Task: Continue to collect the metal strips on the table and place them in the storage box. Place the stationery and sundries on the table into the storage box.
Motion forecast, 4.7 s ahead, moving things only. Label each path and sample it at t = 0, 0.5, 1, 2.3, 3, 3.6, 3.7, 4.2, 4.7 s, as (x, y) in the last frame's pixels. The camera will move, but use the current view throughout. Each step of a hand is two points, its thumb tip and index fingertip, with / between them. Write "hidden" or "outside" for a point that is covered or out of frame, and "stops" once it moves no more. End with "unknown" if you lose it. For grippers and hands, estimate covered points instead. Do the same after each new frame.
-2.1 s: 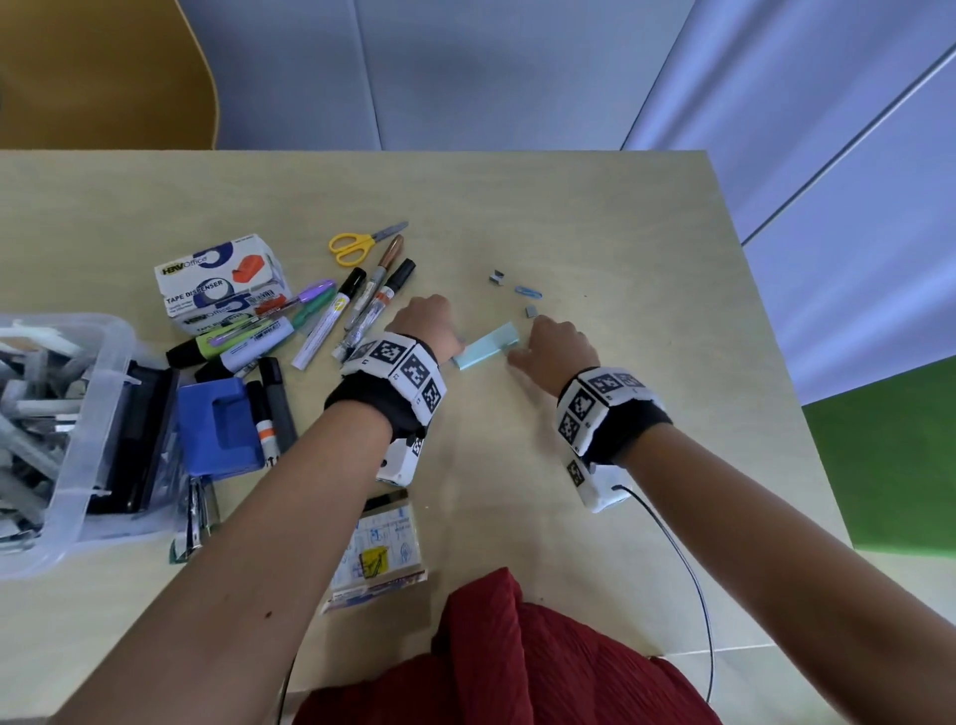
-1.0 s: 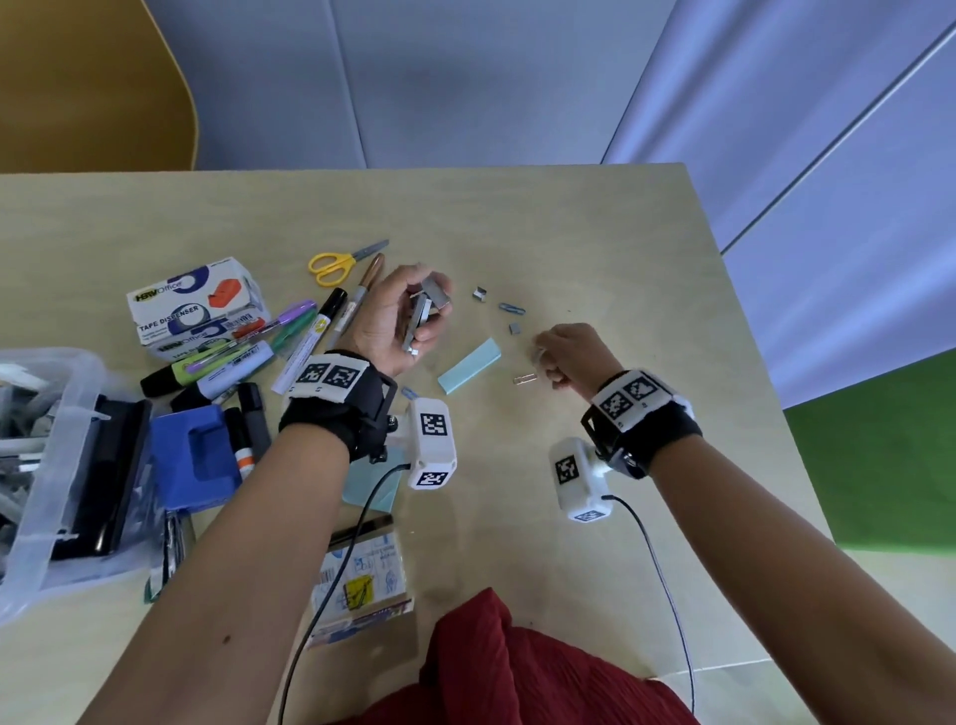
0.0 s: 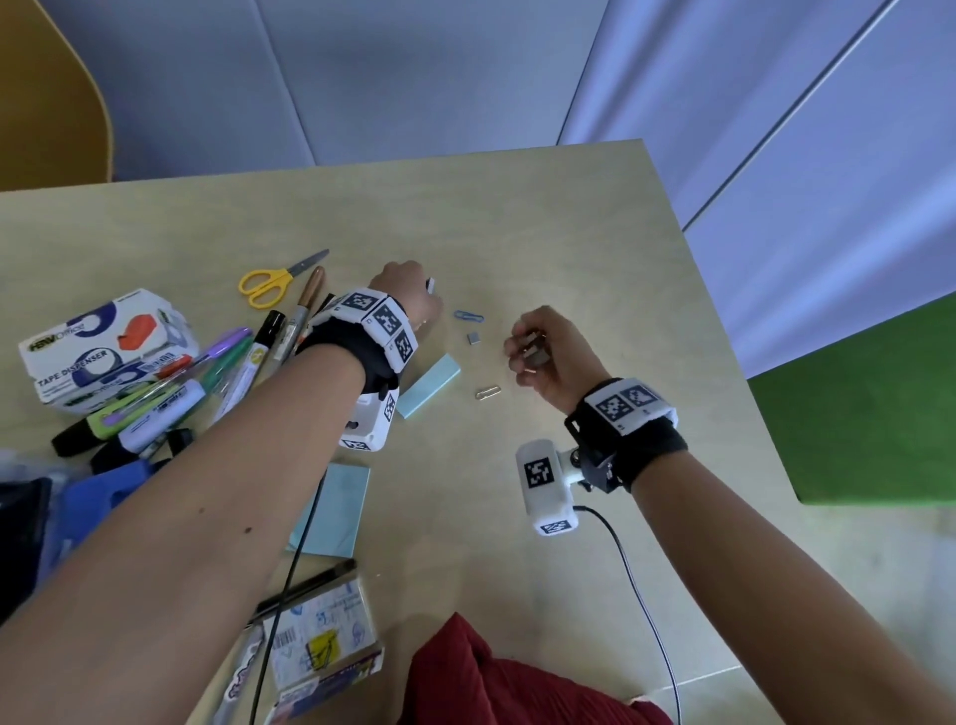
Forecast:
bunch of metal staple strips: (430, 287) (415, 287) (235, 273) hidden hidden hidden hidden hidden hidden
bunch of small metal staple pieces: (533, 353) (498, 354) (455, 355) hidden hidden hidden hidden hidden hidden
white tape dispenser carton: (108, 350) (108, 350) (108, 350) (108, 350) (108, 350) (108, 350) (108, 350) (75, 347) (33, 306)
left hand: (426, 302)/(419, 313) (424, 302)/(413, 320) (247, 260)/(238, 295) outside outside outside outside outside outside
right hand: (518, 323)/(522, 335) (477, 337)/(490, 343) (434, 322)/(434, 341) outside outside outside (6, 366)/outside (137, 375)/(92, 311) (63, 361)/(64, 261)

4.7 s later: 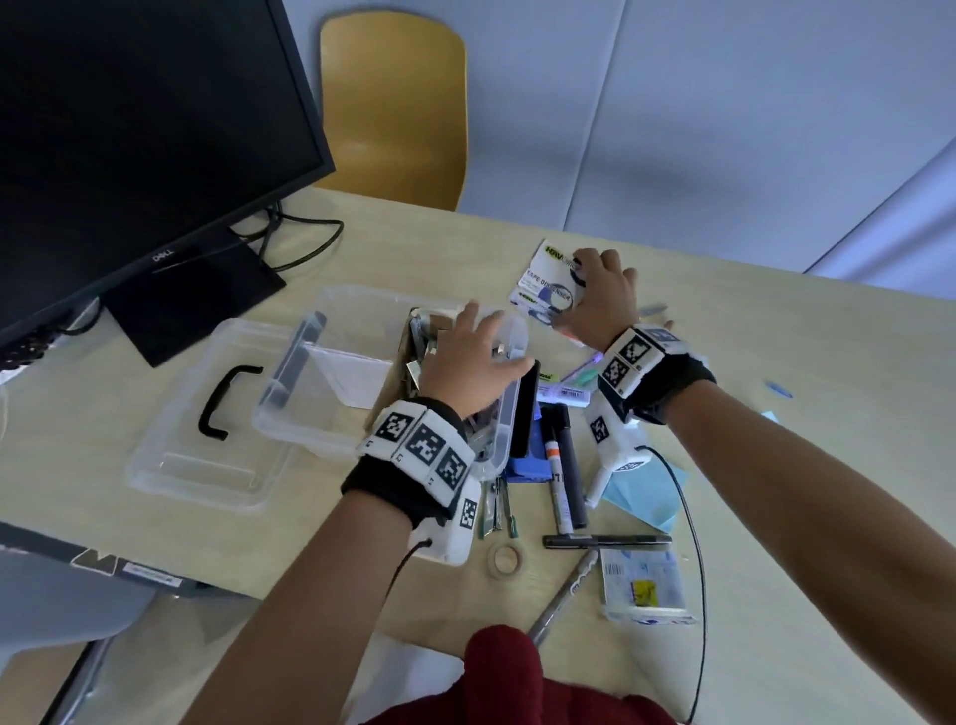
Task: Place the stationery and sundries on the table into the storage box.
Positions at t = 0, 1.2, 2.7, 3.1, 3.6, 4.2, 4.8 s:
clear plastic storage box: (396, 381) (416, 387) (419, 391) (398, 389) (398, 389) (398, 389) (406, 390)
white tape dispenser carton: (550, 284) (305, 354) (321, 403) stops
blue hole punch: (529, 456) (529, 456) (529, 456) (529, 456) (529, 453) (579, 356) (359, 387)
left hand: (532, 352)/(503, 301) (304, 330)/(311, 303) (292, 340)/(287, 314) (491, 388)/(504, 368) (526, 384)/(516, 339) (425, 355)/(432, 345) (343, 408)/(342, 364)
right hand: (549, 320)/(572, 264) (316, 333)/(358, 302) (370, 406)/(350, 399) (563, 419)/(540, 408) (521, 472)/(535, 440) (612, 367)/(596, 325) (361, 377)/(388, 366)

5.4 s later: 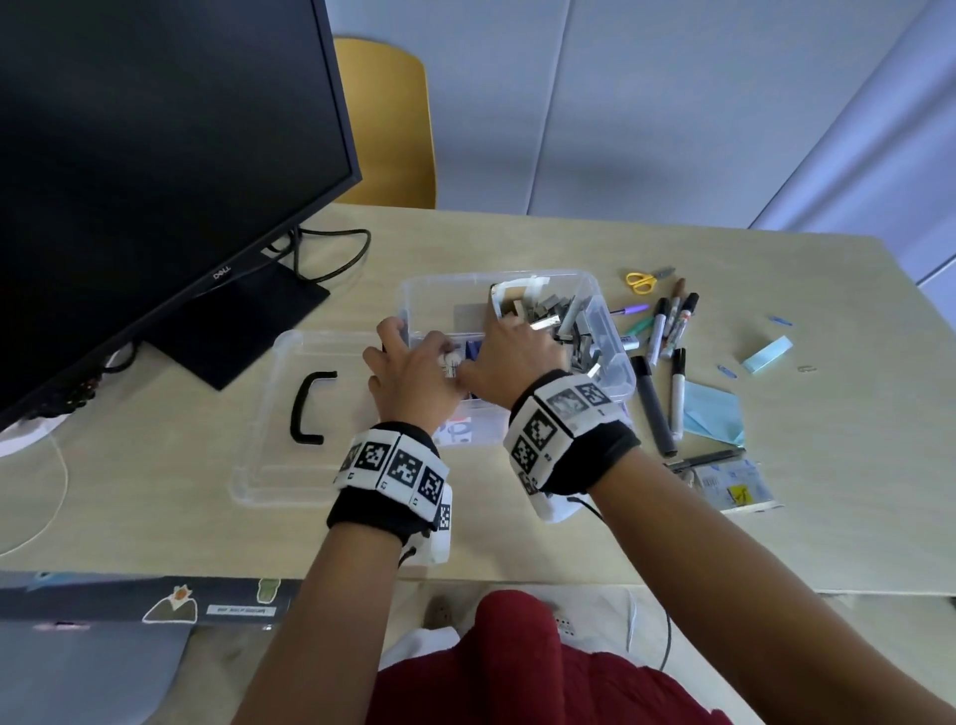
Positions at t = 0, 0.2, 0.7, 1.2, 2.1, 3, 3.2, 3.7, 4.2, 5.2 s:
blue hole punch: (474, 353) (481, 380) (493, 381) hidden hidden (489, 381) stops
small green and metal stapler: hidden hidden hidden hidden (600, 447) (511, 321) (496, 340) (484, 364) (487, 361) (492, 356)
left hand: (463, 372)/(450, 349) (453, 364)/(450, 349) (483, 352)/(484, 350) (470, 354)/(462, 347) (493, 351)/(496, 363) (424, 355)/(438, 337) (426, 358)/(439, 339) (440, 350)/(462, 342) (468, 358)/(480, 353) (623, 348)/(611, 325)
right hand: (470, 358)/(499, 337) (459, 351)/(497, 333) (510, 355)/(501, 360) (501, 374)/(508, 400) (582, 442)/(590, 412) (509, 325)/(503, 318) (508, 339)/(487, 334) (508, 350)/(493, 363) (517, 356)/(491, 349) (687, 422)/(705, 389)

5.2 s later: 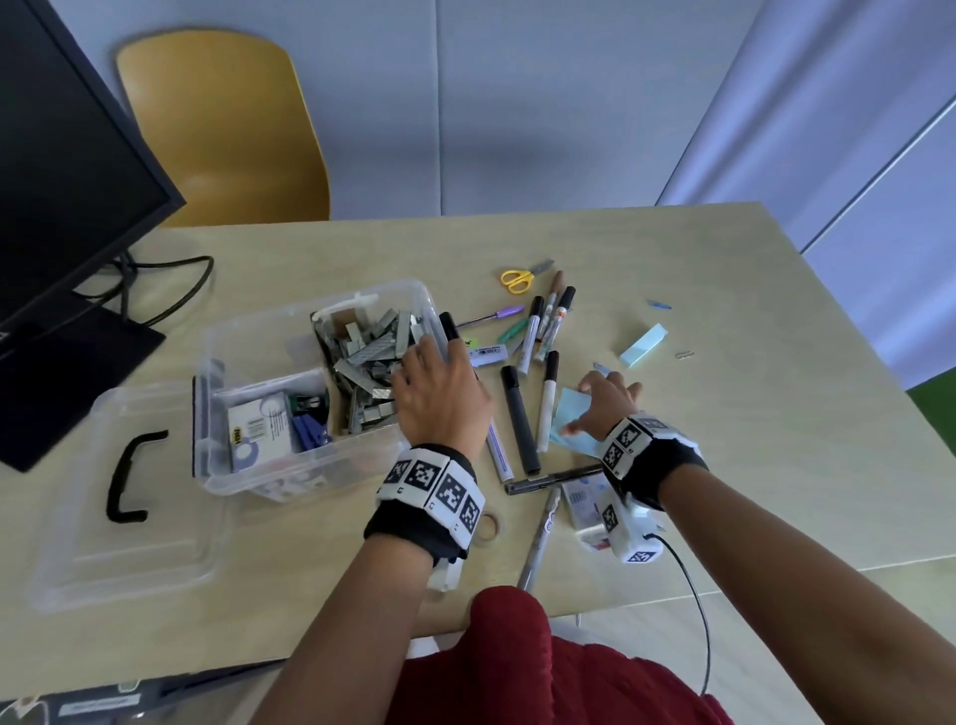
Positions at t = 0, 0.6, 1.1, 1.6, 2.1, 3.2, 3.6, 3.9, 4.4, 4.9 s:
clear plastic storage box: (321, 392) (321, 392) (331, 393) (340, 386) (340, 386) (331, 387) stops
square light blue sticky note pad: (575, 420) (515, 332) (287, 387) (257, 424) (262, 424) (273, 423) (273, 423) (273, 423) (297, 393) (264, 415)
narrow light blue sticky note pad: (644, 345) (644, 345) (644, 345) (644, 345) (644, 345) (654, 340) (604, 349) (523, 285) (337, 358) (310, 400)
left hand: (462, 373)/(452, 346) (437, 346)/(429, 319) (189, 395)/(192, 373) (232, 424)/(228, 388) (217, 429)/(219, 389) (472, 365)/(454, 333) (471, 362)/(453, 328) (402, 344)/(404, 325) (321, 409)/(273, 388) (274, 395)/(276, 391)
right hand: (562, 430)/(582, 390) (547, 315)/(540, 302) (314, 357)/(327, 359) (291, 388)/(302, 384) (315, 407)/(303, 410) (622, 365)/(617, 353) (590, 354)/(593, 349) (496, 296)/(510, 289) (369, 354)/(345, 324) (328, 385)/(316, 385)

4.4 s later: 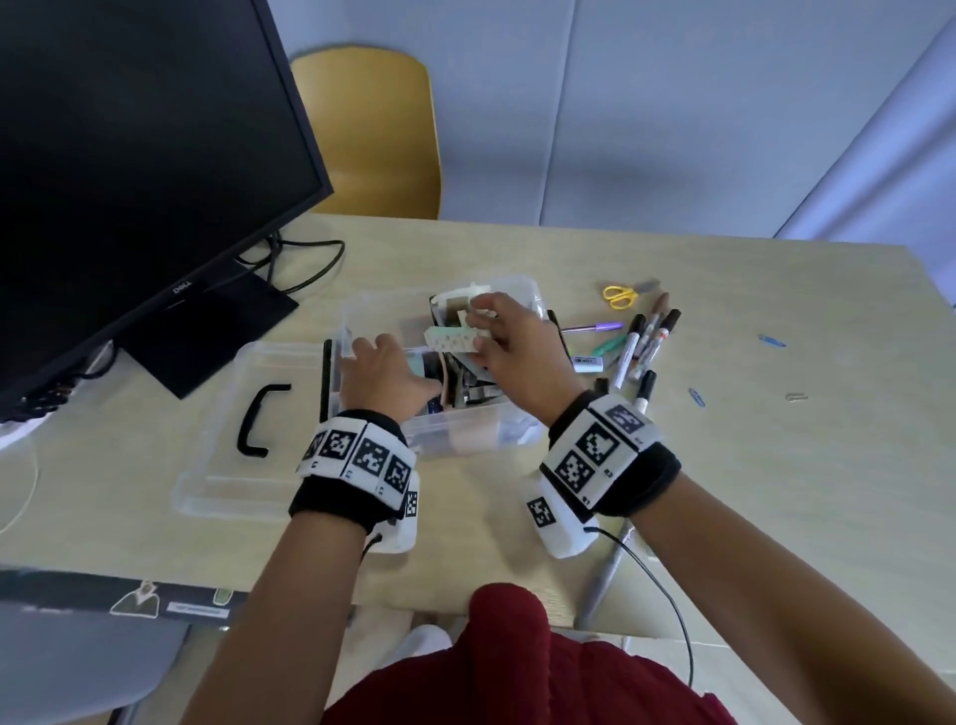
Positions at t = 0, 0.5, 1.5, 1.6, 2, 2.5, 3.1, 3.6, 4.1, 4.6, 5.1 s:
square light blue sticky note pad: (415, 365) (390, 378) (411, 374) (405, 384) stops
narrow light blue sticky note pad: (454, 339) (423, 374) hidden hidden hidden (432, 384) hidden hidden hidden hidden hidden
flat packet with yellow label: (686, 537) (686, 537) (686, 537) (686, 537) (686, 537) (671, 505) (518, 346) (377, 363) (366, 336) (377, 379) (375, 384)
left hand: (430, 384)/(391, 359) (395, 364)/(396, 361) (436, 381)/(407, 362) (430, 379)/(406, 360) (563, 388)/(546, 366) (563, 412)/(566, 381) (391, 346)/(398, 331) (366, 359)/(370, 364) (359, 343)/(357, 353) (363, 371)/(330, 346) (352, 374)/(359, 348)
right hand: (486, 339)/(468, 309) (445, 362)/(432, 361) (554, 371)/(534, 366) (581, 385)/(557, 380) (646, 477)/(660, 437) (636, 515)/(688, 472) (494, 371)/(535, 295) (375, 410)/(366, 307) (392, 347)/(389, 329) (402, 376)/(407, 358) (401, 371)/(402, 383)

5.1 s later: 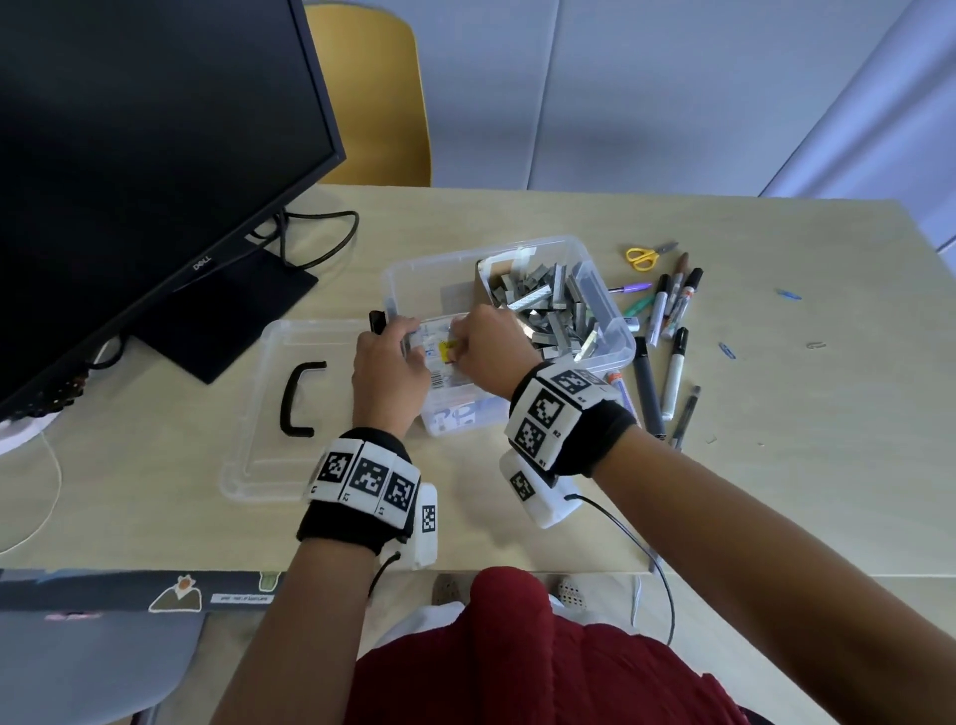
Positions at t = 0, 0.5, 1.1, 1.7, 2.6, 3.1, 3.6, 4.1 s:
clear plastic storage box: (505, 329) (495, 331) (499, 325) (503, 324) (501, 320) (490, 314) (477, 296) (476, 300)
left hand: (412, 343)/(413, 316) (483, 328)/(477, 294) (595, 336)/(578, 347) (464, 342)/(442, 315) (462, 335)/(444, 308) (415, 307)/(422, 288) (373, 423)/(338, 399) (372, 538)/(349, 497)
right hand: (463, 337)/(462, 350) (586, 291)/(559, 281) (613, 498)/(615, 445) (625, 355)/(620, 352) (514, 355)/(515, 365) (449, 348)/(474, 330) (428, 323)/(460, 321) (434, 329)/(457, 326)

